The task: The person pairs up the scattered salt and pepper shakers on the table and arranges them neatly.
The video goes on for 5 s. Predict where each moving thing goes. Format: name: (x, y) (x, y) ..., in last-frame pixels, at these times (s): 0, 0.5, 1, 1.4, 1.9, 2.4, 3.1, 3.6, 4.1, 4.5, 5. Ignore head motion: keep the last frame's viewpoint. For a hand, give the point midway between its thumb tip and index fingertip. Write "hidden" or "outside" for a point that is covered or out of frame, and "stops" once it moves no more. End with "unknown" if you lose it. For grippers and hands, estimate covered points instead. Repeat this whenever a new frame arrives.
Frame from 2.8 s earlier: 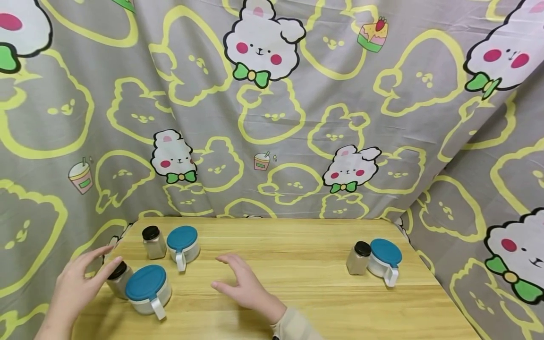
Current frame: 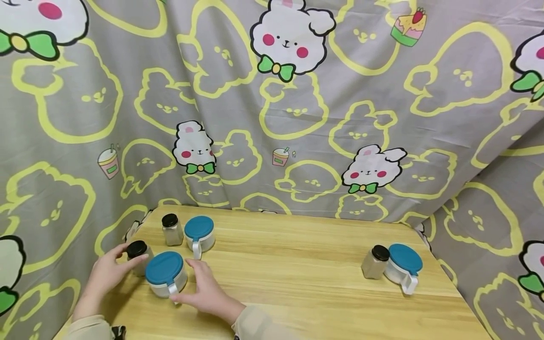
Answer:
glass shaker with black cap: (140, 256) (138, 257) (139, 257) (138, 257) (136, 259) (136, 260) (139, 261) (144, 262) (151, 259) (159, 259) (169, 260)
white seasoning pot with blue lid: (167, 273) (166, 272) (166, 272) (165, 273) (165, 273) (168, 274) (170, 275) (182, 274) (194, 273) (200, 272) (209, 271)
left hand: (133, 251) (133, 252) (132, 254) (132, 255) (128, 257) (130, 257) (131, 257) (135, 257) (143, 255) (152, 255) (167, 256)
right hand: (176, 279) (167, 275) (166, 270) (165, 270) (164, 273) (165, 275) (166, 275) (179, 273) (190, 273) (195, 272) (204, 270)

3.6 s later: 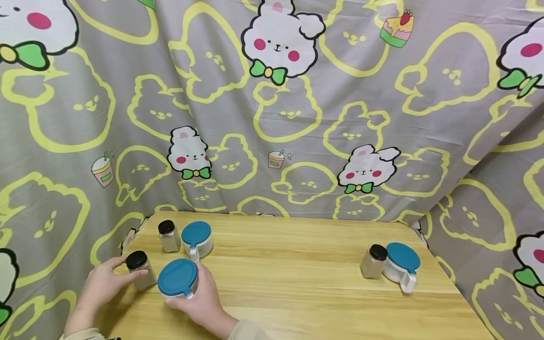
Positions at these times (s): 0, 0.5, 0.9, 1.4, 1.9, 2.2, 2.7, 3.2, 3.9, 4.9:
glass shaker with black cap: (141, 270) (147, 267) (155, 267) (166, 267) (180, 269) (184, 270) (192, 271) (201, 271) (210, 268) (230, 256)
white seasoning pot with blue lid: (179, 281) (191, 280) (198, 279) (207, 276) (218, 274) (225, 272) (232, 270) (244, 267) (255, 263) (274, 257)
left hand: (132, 265) (140, 263) (149, 262) (165, 264) (178, 266) (183, 267) (190, 267) (199, 268) (209, 262) (228, 252)
right hand: (177, 280) (187, 280) (193, 278) (202, 276) (213, 274) (220, 271) (229, 269) (240, 267) (253, 262) (274, 256)

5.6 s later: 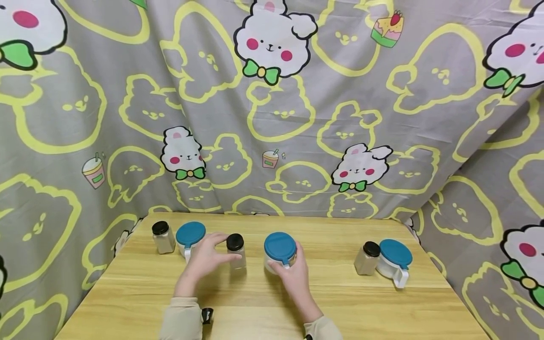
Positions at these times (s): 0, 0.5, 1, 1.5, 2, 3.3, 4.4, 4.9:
glass shaker with black cap: (236, 251) (242, 247) (252, 245) (263, 246) (270, 247) (285, 252) (291, 252) (293, 253)
white seasoning pot with blue lid: (280, 251) (288, 249) (295, 249) (302, 249) (309, 249) (322, 252) (326, 254) (326, 255)
left hand: (234, 247) (241, 242) (252, 241) (263, 242) (270, 244) (286, 248) (293, 250) (296, 251)
right hand: (280, 251) (288, 249) (297, 249) (303, 249) (311, 249) (324, 251) (329, 253) (329, 254)

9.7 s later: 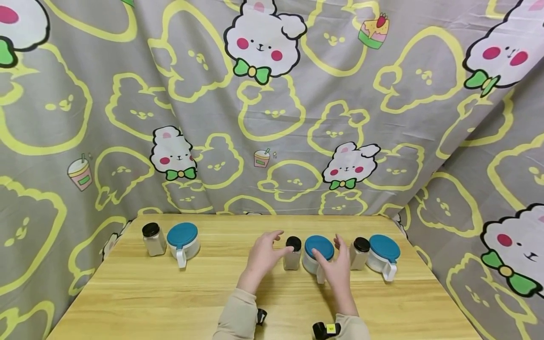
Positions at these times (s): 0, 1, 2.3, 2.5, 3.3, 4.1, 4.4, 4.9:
left hand: (289, 241) (272, 243) (241, 246) (233, 244) (205, 235) (173, 229) (159, 229) (144, 229)
right hand: (327, 244) (333, 241) (291, 249) (285, 251) (262, 262) (240, 277) (234, 282) (221, 285)

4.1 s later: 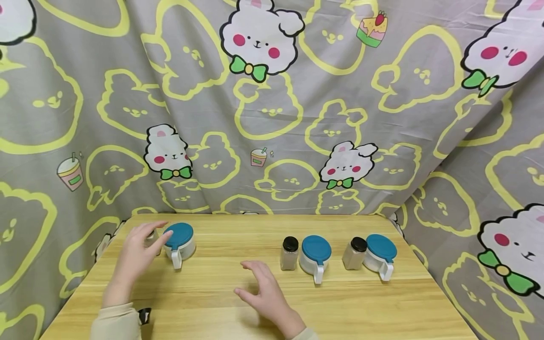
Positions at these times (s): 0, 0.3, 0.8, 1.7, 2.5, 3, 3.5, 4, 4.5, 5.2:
left hand: (167, 230) (153, 230) (138, 230) (134, 234) (140, 236) (145, 236) stops
right hand: (236, 279) (230, 284) (217, 287) (202, 265) (184, 254) (177, 248) (180, 240) (177, 237) stops

